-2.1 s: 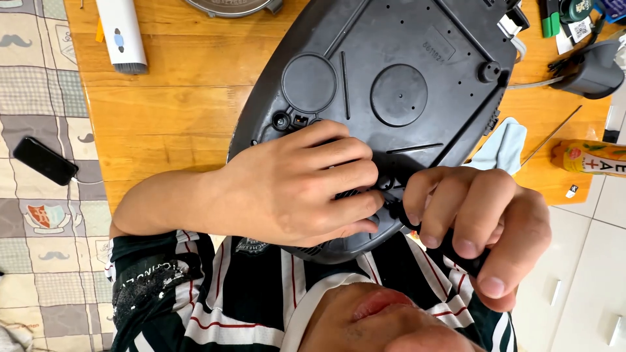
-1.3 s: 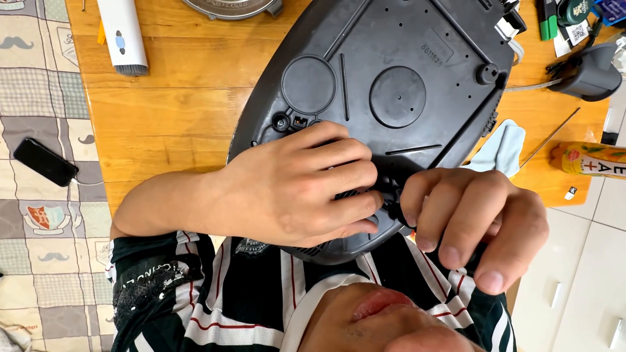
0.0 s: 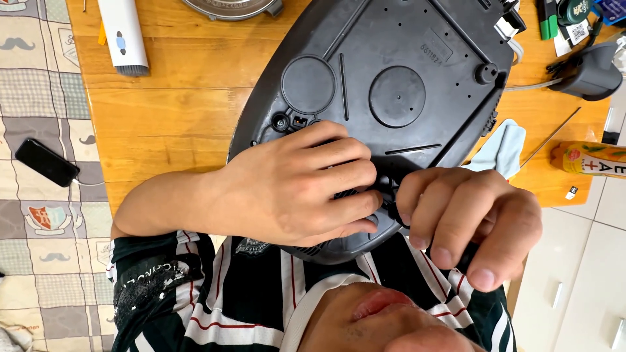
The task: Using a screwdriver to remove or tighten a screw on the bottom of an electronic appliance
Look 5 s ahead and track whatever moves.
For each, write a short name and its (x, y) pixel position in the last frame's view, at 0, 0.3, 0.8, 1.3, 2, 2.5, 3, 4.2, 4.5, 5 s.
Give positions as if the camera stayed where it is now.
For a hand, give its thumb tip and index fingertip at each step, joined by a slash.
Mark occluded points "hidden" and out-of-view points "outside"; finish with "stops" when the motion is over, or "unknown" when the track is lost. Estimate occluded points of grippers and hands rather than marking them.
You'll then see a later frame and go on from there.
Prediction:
right hand: (488, 282)/(480, 283) (491, 287)/(481, 279) (496, 294)/(487, 279) (489, 275)/(486, 277) (501, 292)/(480, 280) (488, 281)/(480, 278) (490, 281)/(481, 285) (489, 284)/(487, 282) (488, 277)/(485, 282) (488, 277)/(485, 282)

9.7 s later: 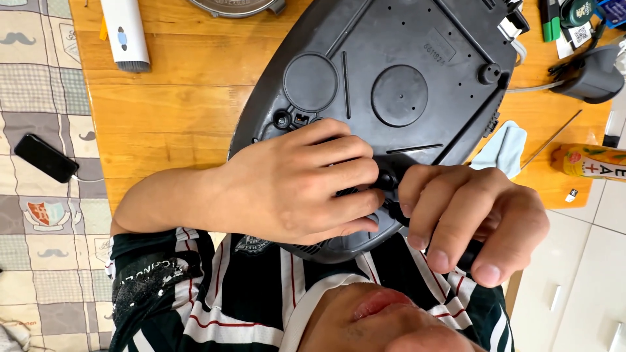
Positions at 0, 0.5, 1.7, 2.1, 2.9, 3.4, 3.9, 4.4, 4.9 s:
right hand: (494, 270)/(485, 278) (488, 271)/(485, 275) (492, 264)/(485, 275) (489, 270)/(486, 277) (483, 271)/(482, 275) (488, 269)/(487, 277) (482, 277)/(479, 278) (469, 289)/(484, 280) (484, 281)/(486, 279)

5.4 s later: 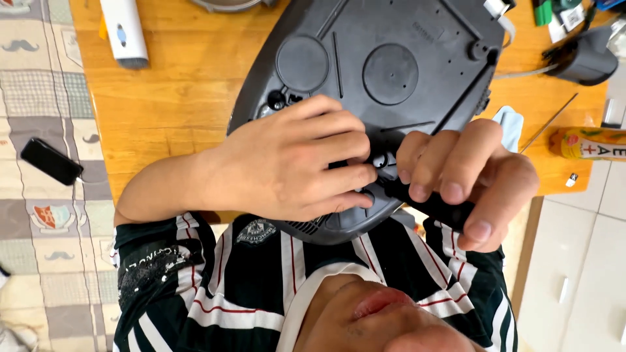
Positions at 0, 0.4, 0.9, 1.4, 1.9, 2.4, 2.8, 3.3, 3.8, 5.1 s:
right hand: (463, 238)/(479, 234) (476, 219)/(474, 231) (481, 224)/(472, 233) (476, 217)/(471, 231) (472, 220)/(472, 233) (482, 219)/(475, 233) (459, 234)/(477, 233) (463, 241)/(474, 236) (475, 235)/(475, 236) (469, 242)/(478, 231)

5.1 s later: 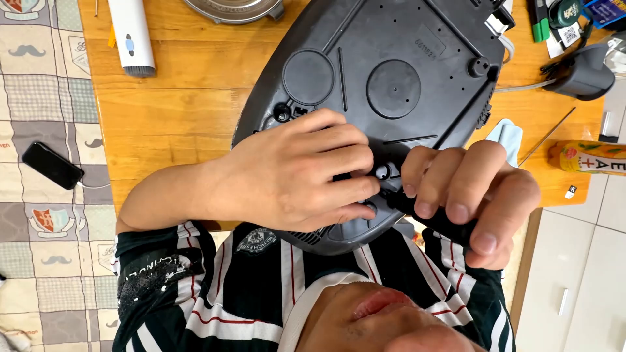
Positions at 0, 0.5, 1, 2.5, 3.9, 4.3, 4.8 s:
right hand: (475, 256)/(484, 246) (471, 258)/(485, 248) (466, 257)/(484, 251) (470, 249)/(476, 254) (482, 249)/(478, 255) stops

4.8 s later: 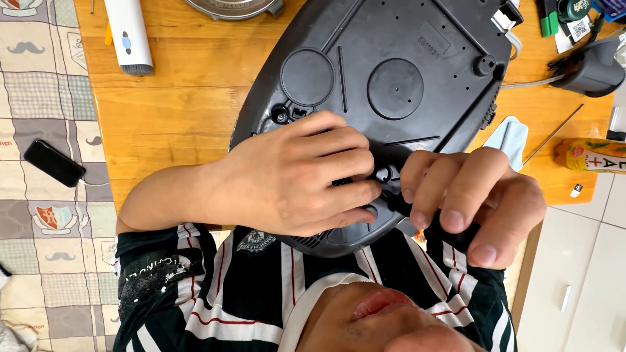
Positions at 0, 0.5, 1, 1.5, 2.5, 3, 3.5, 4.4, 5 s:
right hand: (483, 251)/(484, 260) (467, 269)/(483, 264) (474, 265)/(482, 264) (482, 252)/(482, 264) (487, 249)/(482, 261) (492, 243)/(483, 263) (491, 243)/(482, 263) (487, 259)/(488, 268) (490, 253)/(488, 265)

